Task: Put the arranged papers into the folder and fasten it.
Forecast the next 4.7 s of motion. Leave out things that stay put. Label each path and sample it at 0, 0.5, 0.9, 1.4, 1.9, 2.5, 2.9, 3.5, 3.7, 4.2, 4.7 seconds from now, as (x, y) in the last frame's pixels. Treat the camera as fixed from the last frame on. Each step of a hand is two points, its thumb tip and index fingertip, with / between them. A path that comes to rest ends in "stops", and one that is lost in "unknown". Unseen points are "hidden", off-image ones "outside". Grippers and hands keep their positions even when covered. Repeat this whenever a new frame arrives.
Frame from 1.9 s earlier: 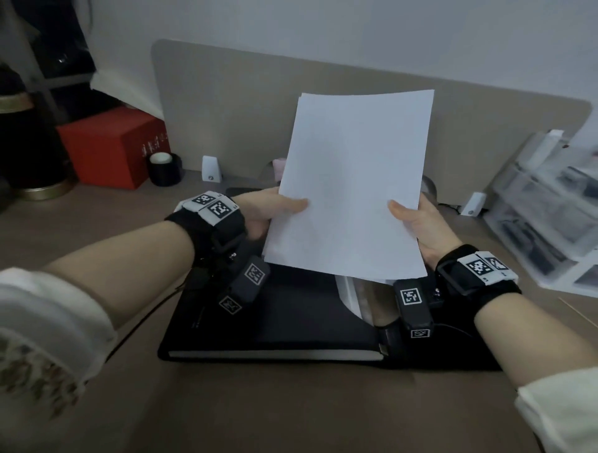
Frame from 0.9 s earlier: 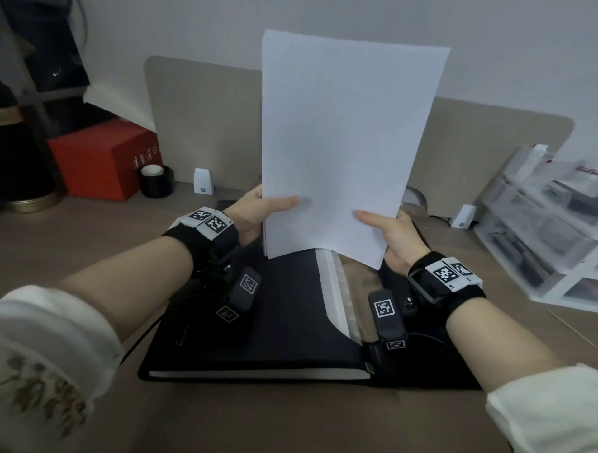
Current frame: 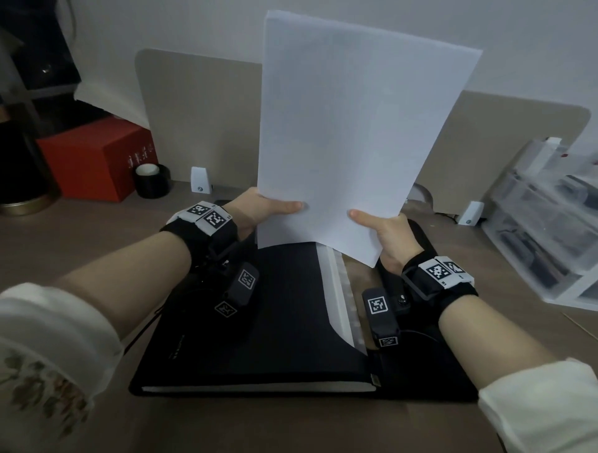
stack of white paper: (349, 136) (343, 141) (321, 145) (325, 179) (348, 191) (397, 225) (405, 240) (414, 261) (421, 267) (436, 310) (426, 276)
left hand: (305, 208)/(301, 189) (300, 228)/(298, 205) (285, 232)/(285, 210) (297, 229)/(292, 220) (312, 244)/(318, 227) (299, 268)/(319, 271) (303, 299)/(325, 290) (333, 278)/(328, 280) (331, 284)/(323, 280) (329, 277)/(326, 271) (326, 272)/(323, 268)
right hand: (348, 214)/(352, 200) (347, 213)/(354, 200) (331, 218)/(335, 202) (355, 210)/(347, 202) (382, 221)/(368, 218) (436, 254)/(420, 256) (449, 271)/(433, 275) (455, 283)/(439, 290) (489, 304)/(444, 289) (505, 338)/(452, 312) (488, 290)/(438, 273)

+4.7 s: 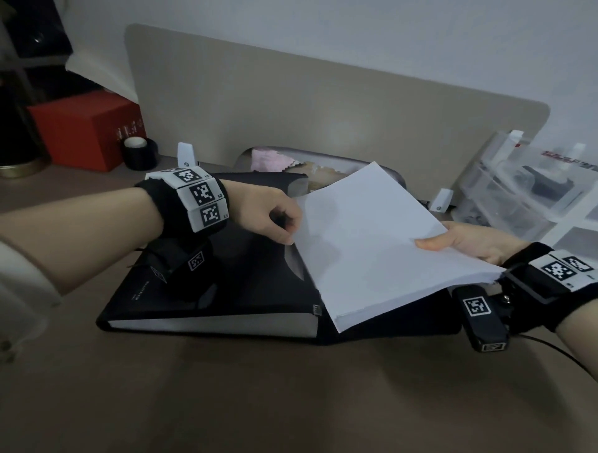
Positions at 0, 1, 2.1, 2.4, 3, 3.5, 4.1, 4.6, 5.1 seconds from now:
stack of white paper: (378, 245) (358, 227) (350, 231) (352, 232) (350, 233) (346, 221) (332, 234) (328, 227) (322, 251)
black document folder with string closure: (241, 257) (241, 254) (238, 264) (239, 262) (244, 262) (250, 265) (251, 267) (259, 273) (247, 266)
left hand: (291, 239)/(286, 234) (288, 243)/(285, 249) (313, 278)/(304, 275) (313, 277)/(304, 274) (314, 281)/(304, 277) (322, 274)/(310, 271) (316, 279)/(307, 276) (319, 288)/(310, 286) (275, 233)/(283, 228)
right hand: (422, 253)/(393, 245) (386, 240)/(383, 250) (381, 245)/(372, 248) (382, 248)/(373, 247) (377, 249)/(365, 245) (367, 247)/(354, 247) (342, 253)/(328, 249) (319, 264)/(309, 259) (338, 243)/(328, 260)

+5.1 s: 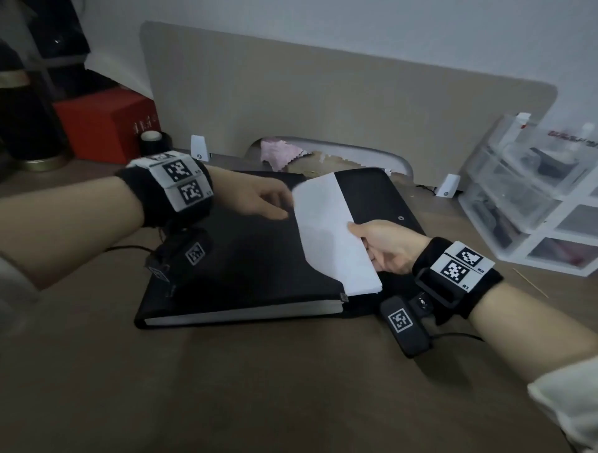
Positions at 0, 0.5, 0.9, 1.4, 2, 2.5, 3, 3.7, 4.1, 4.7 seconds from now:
stack of white paper: (332, 234) (326, 236) (312, 234) (298, 227) (295, 227) (299, 228) (296, 225) (301, 233) (301, 233) hidden
black document folder with string closure: (262, 248) (259, 240) (259, 239) (257, 241) (256, 241) (261, 244) (260, 239) (261, 234) (285, 236) (280, 241)
left hand: (287, 215)/(294, 211) (203, 220)/(166, 238) (208, 222)/(172, 240) (212, 222)/(171, 239) (211, 219)/(164, 238) (215, 185)/(189, 196) (218, 198)/(185, 218) (216, 226)/(188, 236) (231, 212)/(205, 216) (216, 196)/(211, 209)
right hand: (347, 226)/(337, 242) (350, 228)/(338, 242) (325, 231)/(320, 254) (307, 238)/(323, 253) (305, 242)/(320, 259) (309, 213)/(312, 222) (307, 225)/(315, 239) (322, 220)/(324, 233) (408, 181)/(435, 157) (280, 194)/(285, 218)

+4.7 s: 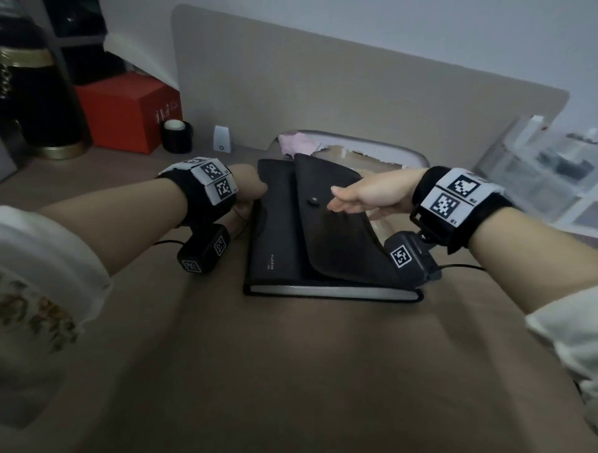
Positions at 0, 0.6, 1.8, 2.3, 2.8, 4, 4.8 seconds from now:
left hand: (257, 188)/(249, 202) (315, 138)/(309, 152) (353, 142)/(356, 146) (338, 105)/(353, 120) (326, 174)/(324, 184) (307, 214)/(304, 205) (302, 214)/(298, 205)
right hand: (330, 187)/(327, 211) (312, 152)/(297, 186) (309, 173)/(293, 172) (314, 157)/(309, 169) (345, 157)/(345, 164) (332, 214)/(336, 215) (302, 193)/(306, 194)

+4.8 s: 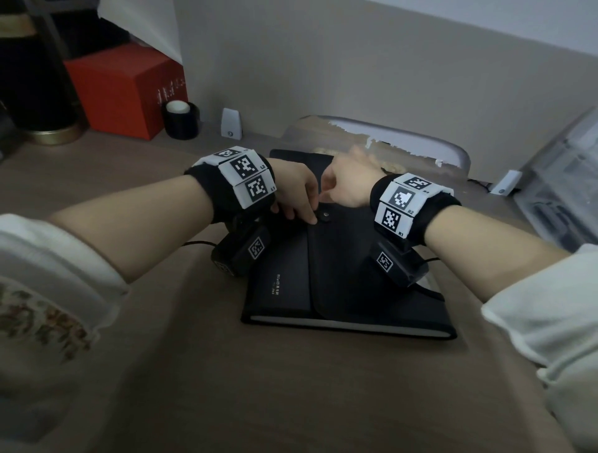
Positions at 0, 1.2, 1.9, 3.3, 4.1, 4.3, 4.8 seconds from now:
left hand: (317, 219)/(313, 208) (305, 219)/(295, 211) (306, 219)/(297, 210) (301, 220)/(292, 215) (298, 216)/(288, 213) (301, 179)/(298, 150) (307, 147)/(289, 166)
right hand: (318, 194)/(323, 195) (343, 203)/(343, 213) (310, 210)/(320, 211) (324, 215)/(322, 230) (333, 205)/(334, 205) (328, 203)/(333, 207) (327, 204)/(318, 205)

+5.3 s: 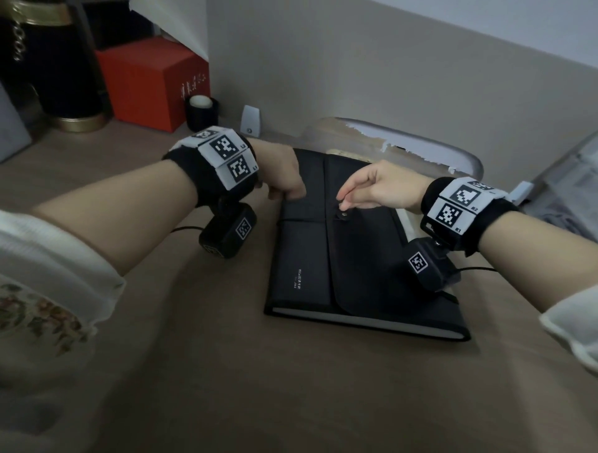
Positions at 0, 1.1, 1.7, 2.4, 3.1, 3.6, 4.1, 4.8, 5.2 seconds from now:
black document folder with string closure: (355, 243) (367, 251) (361, 243) (359, 245) (356, 248) (356, 245) (360, 246) stops
left hand: (293, 193)/(282, 197) (358, 246)/(346, 255) (366, 215)/(367, 221) (368, 200)/(366, 206) (362, 200)/(354, 196) (338, 195)/(333, 188) (326, 215)/(323, 216) (358, 227)/(347, 224) (354, 217)/(351, 220)
right hand: (345, 203)/(337, 200) (358, 218)/(347, 218) (377, 208)/(368, 192) (368, 215)/(357, 213) (365, 225)/(345, 225) (365, 238)/(343, 207) (365, 238)/(344, 208) (382, 237)/(352, 219) (383, 239)/(356, 230)

